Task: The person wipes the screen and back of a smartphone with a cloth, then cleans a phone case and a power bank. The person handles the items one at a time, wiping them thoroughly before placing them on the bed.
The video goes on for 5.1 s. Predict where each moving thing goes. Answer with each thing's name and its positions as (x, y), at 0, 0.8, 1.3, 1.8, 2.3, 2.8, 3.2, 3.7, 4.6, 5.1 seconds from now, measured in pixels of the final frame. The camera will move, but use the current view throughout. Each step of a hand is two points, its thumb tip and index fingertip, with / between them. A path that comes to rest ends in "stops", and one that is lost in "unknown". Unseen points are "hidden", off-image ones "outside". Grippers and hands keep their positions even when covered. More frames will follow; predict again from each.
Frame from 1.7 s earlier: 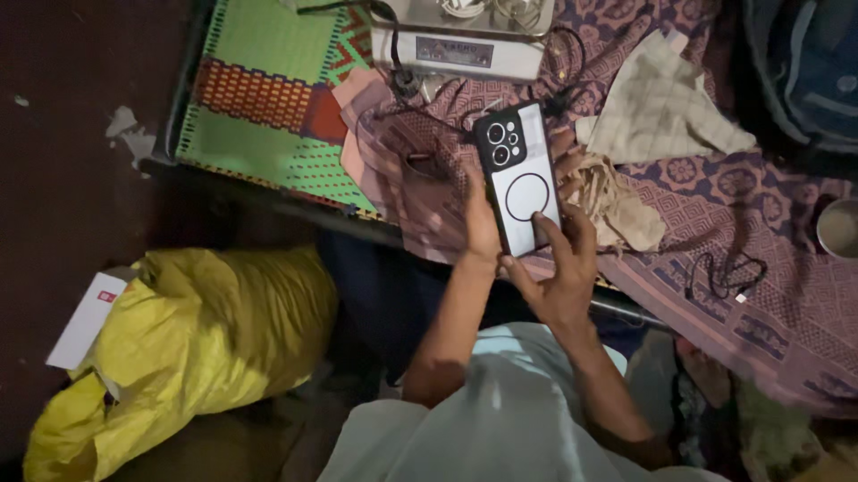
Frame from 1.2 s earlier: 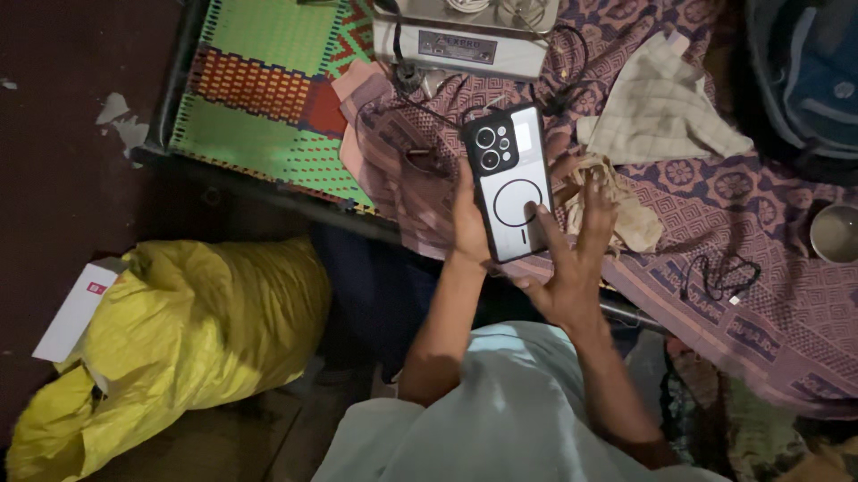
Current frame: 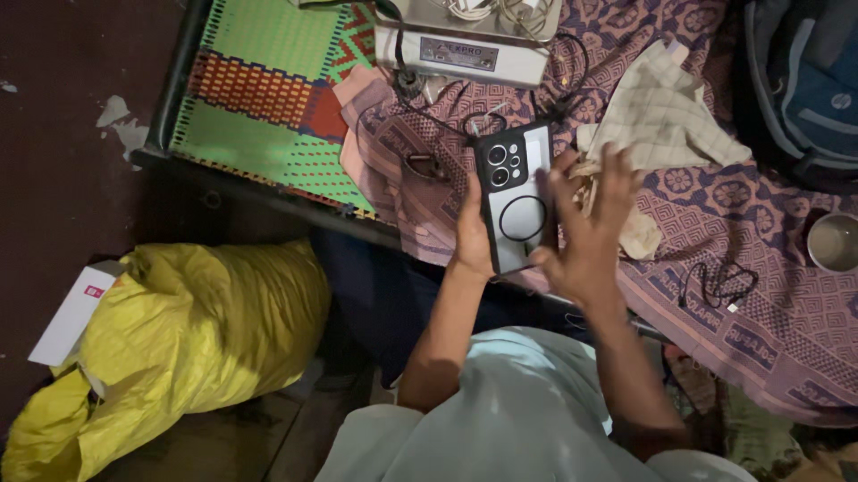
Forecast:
smartphone in black-edged case with ring: (517, 199) (517, 203) (500, 197) (514, 196) (597, 208) (600, 227) (587, 230) (586, 230) (573, 228) (575, 225)
left hand: (467, 174)/(536, 163) (467, 178)/(538, 167) (450, 174)/(518, 152) (503, 177)/(516, 146) (569, 197)/(576, 171) (604, 268)/(614, 189) (588, 262)/(603, 187) (587, 248)/(603, 177) (575, 233)/(585, 153) (557, 216)/(560, 133)
right hand: (532, 250)/(552, 171) (537, 253)/(566, 170) (734, 236)/(670, 160) (582, 232)/(570, 174) (613, 229)/(585, 201) (669, 250)/(591, 197) (663, 256)/(590, 205) (665, 255)/(592, 203) (653, 245)/(578, 204) (563, 258)/(568, 218)

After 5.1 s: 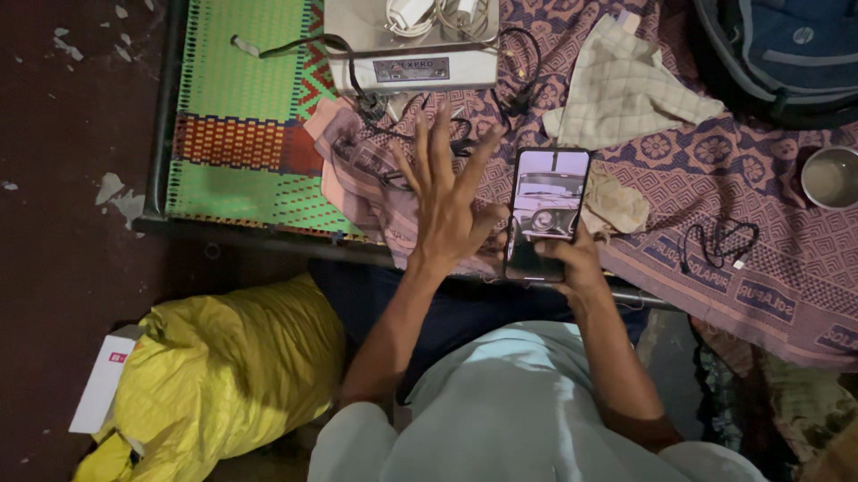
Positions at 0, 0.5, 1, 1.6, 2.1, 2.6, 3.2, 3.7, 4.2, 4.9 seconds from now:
smartphone in black-edged case with ring: (547, 214) (539, 215) (533, 218) (536, 214) (539, 206) (537, 205) (532, 208) (524, 212) (523, 206) (537, 43)
left hand: (505, 213)/(497, 132) (491, 213)/(484, 138) (478, 212)/(477, 147) (453, 200)/(458, 163) (476, 210)/(476, 201) (481, 215)/(479, 205) (483, 215)/(480, 208) (483, 217)/(481, 211) (484, 216)/(482, 213) (500, 217)/(484, 206)
right hand: (541, 249)/(540, 208) (575, 230)/(536, 204) (558, 245)/(528, 208) (551, 241)/(540, 207) (544, 238)/(554, 202) (581, 215)/(555, 188) (545, 212)/(553, 187) (545, 205)/(545, 191) (539, 212)/(550, 182) (595, 51)/(587, 40)

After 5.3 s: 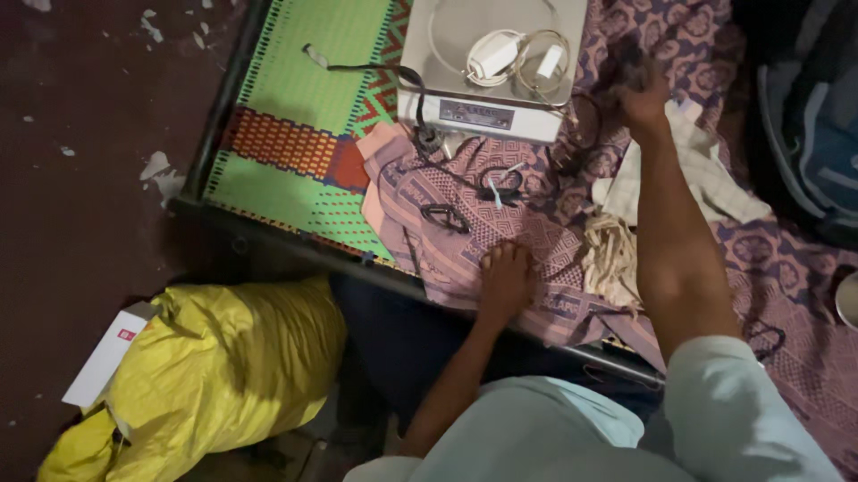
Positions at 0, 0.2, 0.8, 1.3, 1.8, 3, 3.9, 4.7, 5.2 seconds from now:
smartphone in black-edged case with ring: (622, 78) (622, 109) stops
white checked cloth: (697, 177) (697, 177) (687, 225) (774, 228) (760, 222) stops
crumpled beige rag: (610, 258) (610, 258) (610, 258) (626, 264) (624, 270) (536, 300) (499, 328) (586, 297) (544, 265)
blue smartphone: hidden hidden (726, 159) (726, 159) (726, 159) (726, 159) hidden (567, 281) (558, 272)
purple and pink striped phone case: hidden hidden (716, 169) (716, 169) (716, 169) (716, 169) (580, 187) (599, 375) (569, 324)
left hand: (537, 267)/(527, 254) (534, 265)/(526, 251) (539, 267)/(531, 253) (606, 273)/(603, 243) (604, 244)/(609, 229) (596, 182)/(591, 163) (563, 160)/(520, 121) (521, 223)/(561, 218) (524, 229)/(554, 227)
right hand: (614, 87)/(635, 53) (629, 79)/(666, 47) (694, 233)/(708, 224) (780, 262)/(847, 271) (612, 276)/(616, 266) (563, 279)/(573, 283) (517, 299)/(523, 302) (608, 300)/(609, 285) (538, 293)/(539, 258)

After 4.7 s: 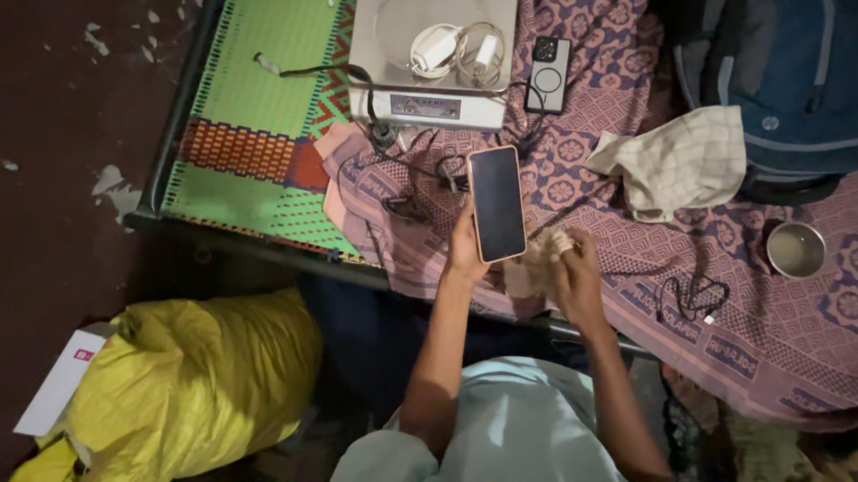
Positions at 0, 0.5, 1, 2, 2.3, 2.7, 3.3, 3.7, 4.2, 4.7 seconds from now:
crumpled beige rag: (539, 265) (495, 237) (496, 238) (501, 193) (500, 203) (489, 188) (488, 227) (505, 171) (491, 224) (479, 217)
blue smartphone: (497, 205) (495, 211) (485, 216) (499, 220) (488, 214) (498, 220) (508, 216) (497, 235) (511, 218) (493, 218)
purple and pink striped phone case: (497, 205) (490, 213) (475, 218) (500, 217) (492, 209) (505, 218) (516, 220) (502, 245) (520, 227) (495, 229)
left hand: (469, 196)/(504, 188) (474, 205)/(501, 202) (471, 209)/(501, 208) (476, 211)/(502, 203) (462, 212)/(490, 202) (472, 212)/(495, 199) (470, 211)/(496, 203) (470, 217)/(496, 205) (473, 213)/(497, 201) (461, 220)/(486, 206)
right hand: (556, 260)/(555, 247) (492, 260)/(487, 224) (485, 265)/(490, 224) (492, 214)/(491, 187) (488, 229)/(499, 188) (477, 220)/(482, 172) (470, 266)/(480, 208) (480, 194)/(503, 143) (469, 268)/(483, 214) (459, 268)/(472, 207)

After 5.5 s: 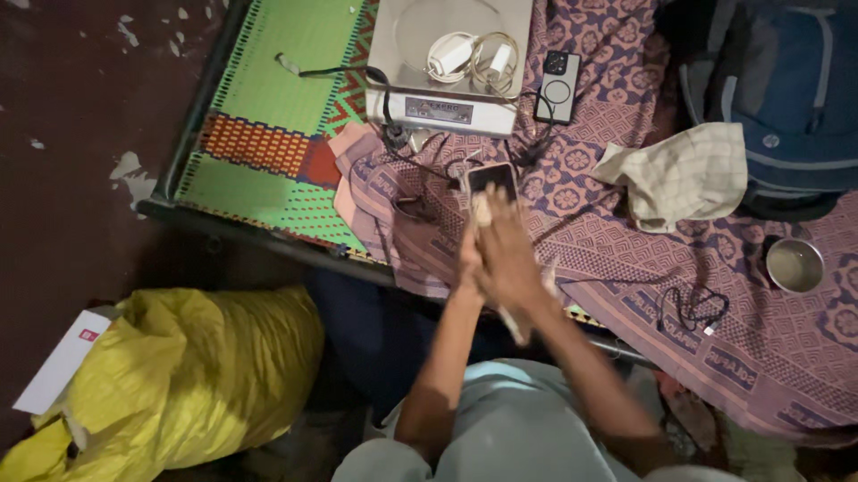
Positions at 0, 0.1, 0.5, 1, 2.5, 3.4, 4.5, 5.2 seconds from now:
crumpled beige rag: (487, 217) (484, 248) (537, 271) (507, 238) (484, 216) (485, 238) (506, 220) (501, 262)
blue smartphone: (495, 212) (493, 218) (508, 246) (501, 213) (500, 218) (492, 215) (511, 212) (481, 209)
purple and pink striped phone case: (495, 212) (493, 218) (506, 246) (501, 213) (500, 218) (492, 215) (511, 212) (481, 209)
left hand: (469, 222)/(499, 213) (463, 219)/(493, 216) (489, 226)/(517, 215) (471, 214)/(510, 203) (472, 222)/(495, 206) (462, 218)/(497, 212) (481, 219)/(508, 203) (445, 211)/(490, 200)
right hand: (467, 267)/(482, 203) (464, 305)/(481, 239) (483, 183)/(504, 131) (474, 286)/(502, 226) (466, 288)/(484, 218) (462, 299)/(488, 236) (483, 243)/(488, 189) (494, 295)/(499, 267)

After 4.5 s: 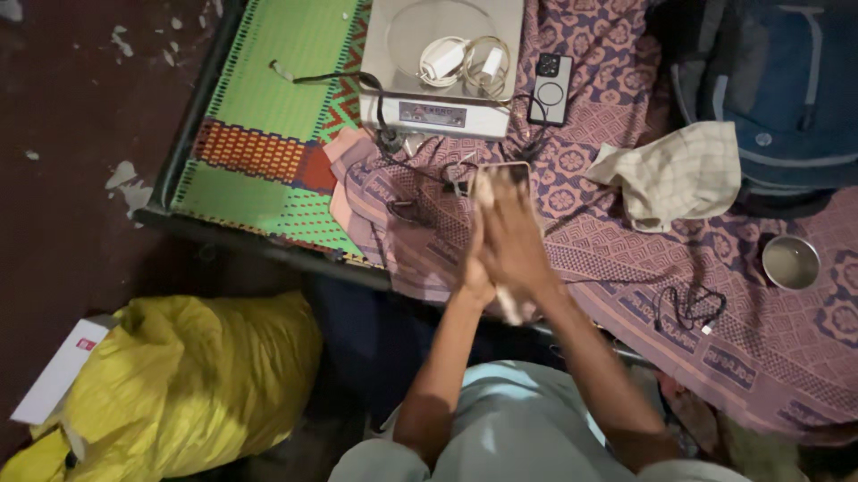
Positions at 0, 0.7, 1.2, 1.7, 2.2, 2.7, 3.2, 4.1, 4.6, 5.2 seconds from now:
crumpled beige rag: (493, 221) (490, 261) (542, 245) (515, 250) stops
blue smartphone: (505, 212) (475, 209) (486, 220) (511, 250) (512, 251) (507, 248) (503, 273) (501, 262) (476, 244) (455, 232)
purple and pink striped phone case: (505, 212) (475, 209) (486, 220) (512, 250) (511, 262) (506, 257) (504, 278) (505, 267) (517, 274) (598, 179)
left hand: (475, 219)/(502, 203) (438, 212)/(484, 200) (474, 211)/(480, 200) (512, 238)/(532, 258) (490, 232)/(538, 247) (496, 233)/(525, 237) (512, 244)/(530, 264) (493, 231)/(522, 235) (450, 218)/(486, 220) (413, 212)/(466, 202)
right hand: (477, 243)/(481, 189) (489, 295)/(494, 267) (573, 231)/(580, 226) (531, 227)/(528, 203) (528, 238)/(519, 213) (524, 232)/(525, 208) (518, 251)/(500, 231) (509, 237)/(510, 211) (534, 272)/(533, 255) (615, 216)/(649, 205)

